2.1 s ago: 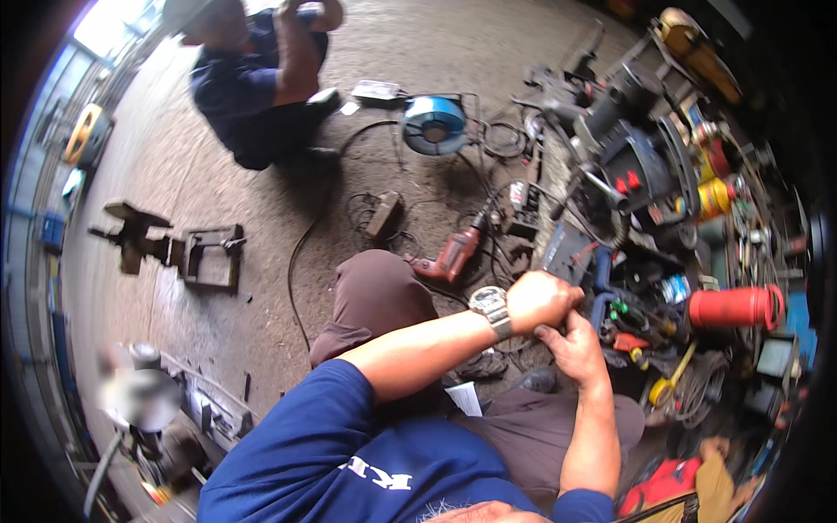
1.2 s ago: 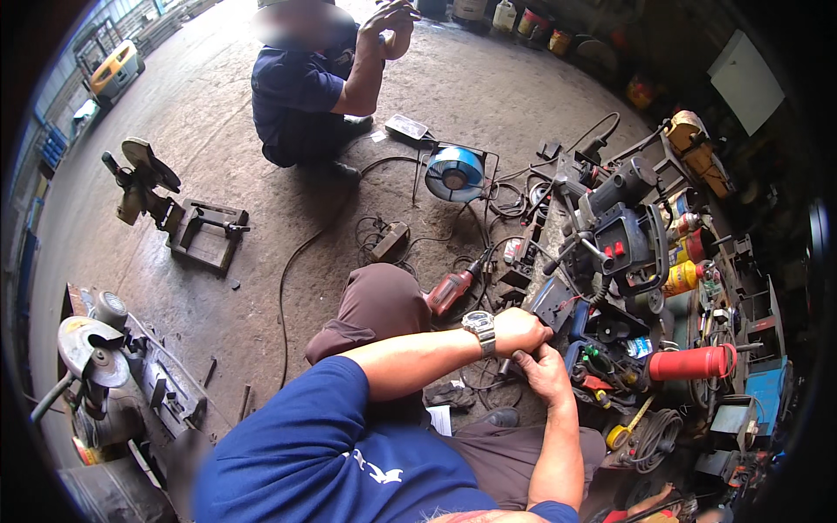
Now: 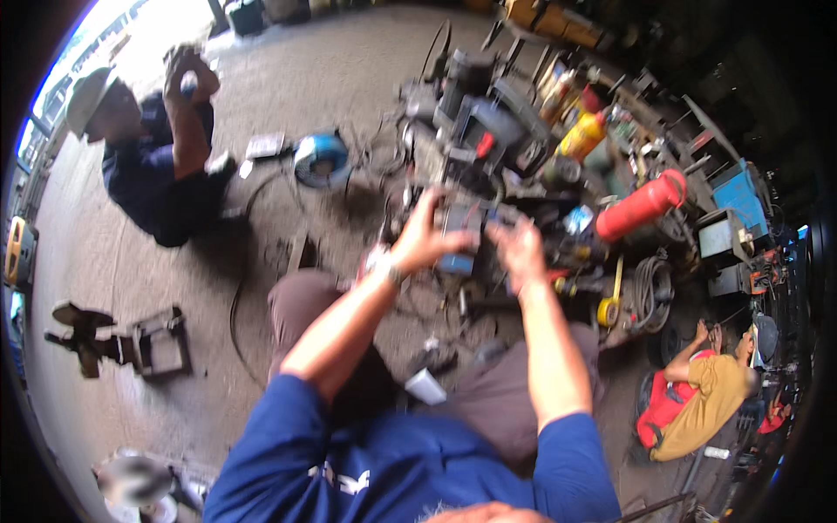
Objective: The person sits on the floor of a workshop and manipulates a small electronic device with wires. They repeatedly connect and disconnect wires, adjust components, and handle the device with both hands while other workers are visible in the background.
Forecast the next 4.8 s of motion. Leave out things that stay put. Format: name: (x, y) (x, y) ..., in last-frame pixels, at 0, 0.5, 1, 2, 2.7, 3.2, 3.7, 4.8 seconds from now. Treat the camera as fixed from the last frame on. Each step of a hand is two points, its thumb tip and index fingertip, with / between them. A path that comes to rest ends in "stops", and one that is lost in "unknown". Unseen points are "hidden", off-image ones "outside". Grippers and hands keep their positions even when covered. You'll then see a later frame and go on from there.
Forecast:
left hand: (472, 239)/(450, 187) (478, 247)/(456, 191) (484, 240)/(466, 193) (476, 229)/(463, 194) (460, 228)/(451, 203) (482, 241)/(473, 218) (471, 228)/(462, 204) (464, 251)/(458, 256)
right hand: (495, 228)/(506, 202) (487, 235)/(489, 210) (510, 206)/(515, 193) (456, 208)/(470, 190) (656, 224)/(653, 233) (531, 253)/(549, 226) (461, 243)/(471, 225) (485, 209)/(488, 208)

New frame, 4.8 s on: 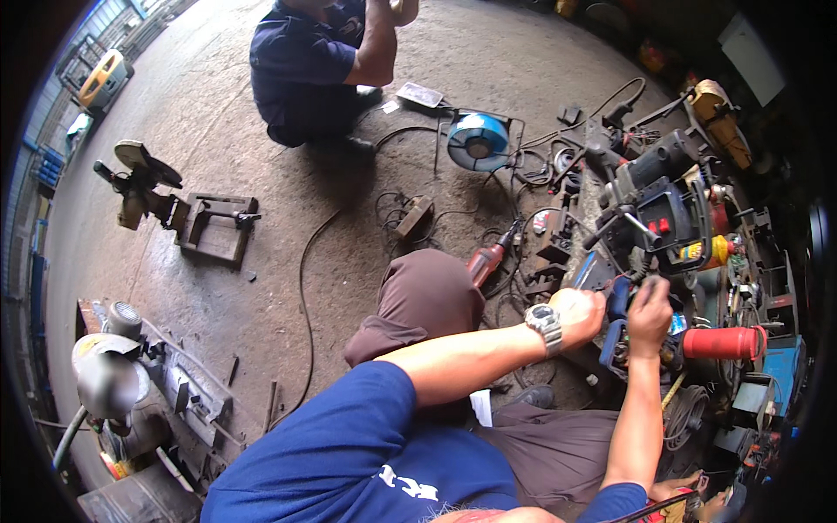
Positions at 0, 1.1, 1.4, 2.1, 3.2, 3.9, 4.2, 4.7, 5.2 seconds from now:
left hand: (598, 310)/(589, 310) (582, 308)/(573, 304) (583, 332)/(572, 330) (601, 343)/(594, 353) (604, 276)/(593, 266) (616, 316)/(607, 307) (620, 302)/(611, 297) (620, 291)/(613, 291) (623, 269)/(618, 237)
right hand: (639, 287)/(641, 287) (554, 329)/(554, 318) (536, 339)/(536, 336) (560, 344)/(561, 339) (746, 424)/(741, 430) (567, 334)/(565, 324) (554, 331)/(561, 323) (569, 324)/(588, 303) (650, 273)/(651, 261)

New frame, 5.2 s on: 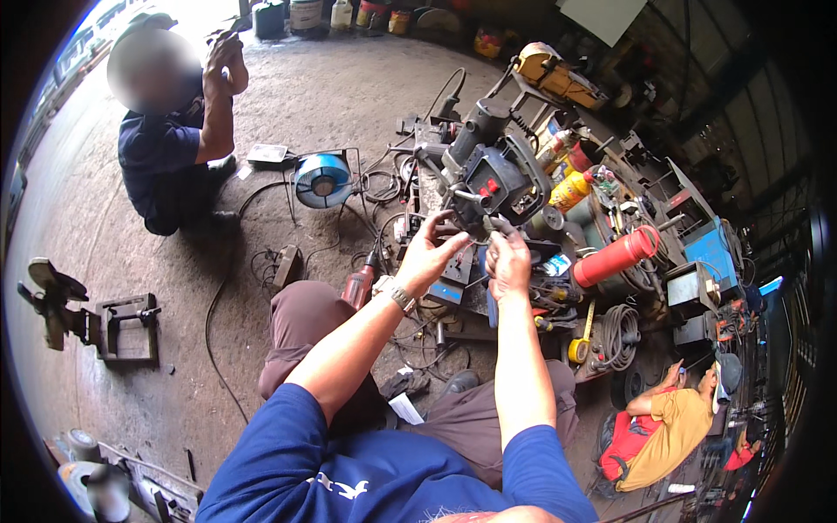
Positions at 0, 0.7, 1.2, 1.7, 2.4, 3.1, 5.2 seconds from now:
left hand: (464, 239)/(453, 215) (475, 163)/(466, 135) (468, 229)/(457, 209) (434, 218)/(440, 219) (458, 243)/(458, 230) (480, 194)/(477, 184) (453, 304)/(453, 316)
right hand: (497, 233)/(494, 222) (481, 285)/(476, 284) (542, 217)/(504, 222) (545, 231)/(517, 235) (487, 260)/(476, 272) (465, 311)/(460, 314) (550, 311)/(552, 314)

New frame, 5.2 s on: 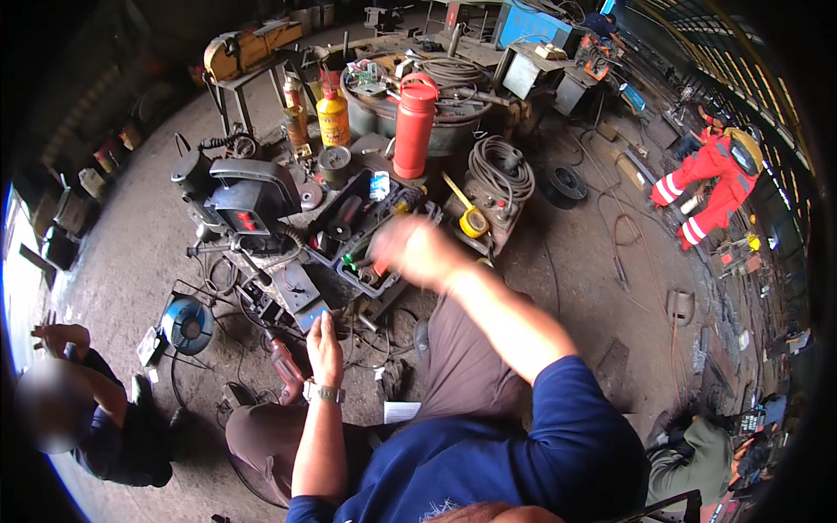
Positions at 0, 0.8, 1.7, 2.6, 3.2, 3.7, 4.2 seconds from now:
left hand: (326, 316)/(340, 320) (341, 314)/(355, 326) (319, 302)/(327, 311) (337, 305)/(368, 309) (345, 297)/(366, 314) (327, 296)/(336, 294) (308, 296)/(292, 285)
right hand: (387, 245)/(394, 242) (368, 348)/(366, 344) (521, 105)/(532, 92) (339, 360)/(352, 351) (344, 350)/(356, 341) (331, 300)/(329, 291) (321, 266)/(318, 272)

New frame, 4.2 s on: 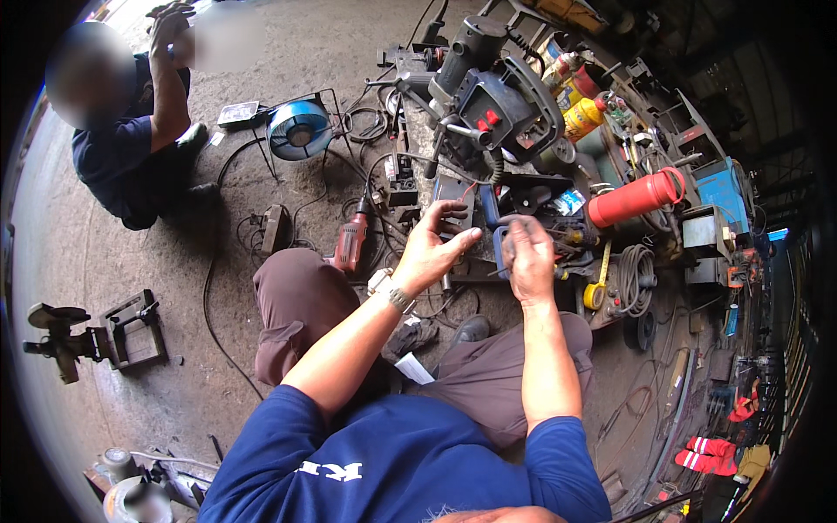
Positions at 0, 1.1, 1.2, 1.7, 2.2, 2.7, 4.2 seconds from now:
left hand: (477, 233)/(466, 209) (482, 261)/(492, 278) (481, 261)/(488, 278) (449, 252)/(455, 265) (469, 258)/(468, 271) (455, 230)/(457, 239) (470, 223)/(472, 221)
right hand: (513, 226)/(503, 226) (458, 286)/(463, 290) (458, 287)/(464, 291) (441, 286)/(443, 287) (454, 299)/(452, 296) (652, 266)/(644, 274) (569, 220)/(564, 208)

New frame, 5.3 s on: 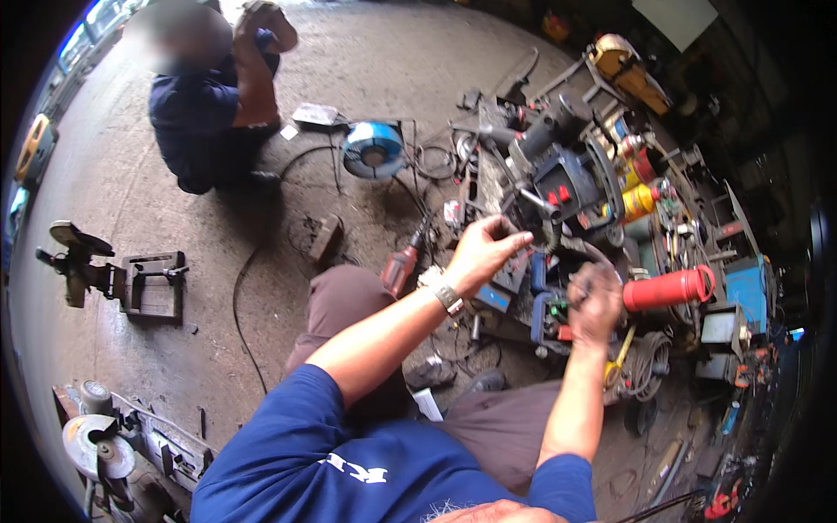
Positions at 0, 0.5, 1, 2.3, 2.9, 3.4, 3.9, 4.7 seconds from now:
thin metal screwdriver: hidden (529, 239) hidden (521, 234) hidden hidden (621, 327) (519, 240)
small black component with red wire: (504, 231) (508, 241) (510, 242) (508, 234) (516, 258) (522, 278) (509, 267) (502, 233)
left hand: (529, 239)/(522, 240) (529, 246)/(523, 249) (528, 245)/(515, 255) (518, 241)/(512, 227) (520, 282)/(511, 278) (535, 290)/(528, 295) (514, 253)/(515, 256) (514, 240)/(507, 236)
right hand: (604, 267)/(588, 248) (565, 250)/(543, 236) (550, 257)/(523, 258) (536, 205)/(546, 208) (495, 307)/(485, 312) (509, 312)/(492, 313) (664, 312)/(661, 314) (551, 241)/(555, 231)

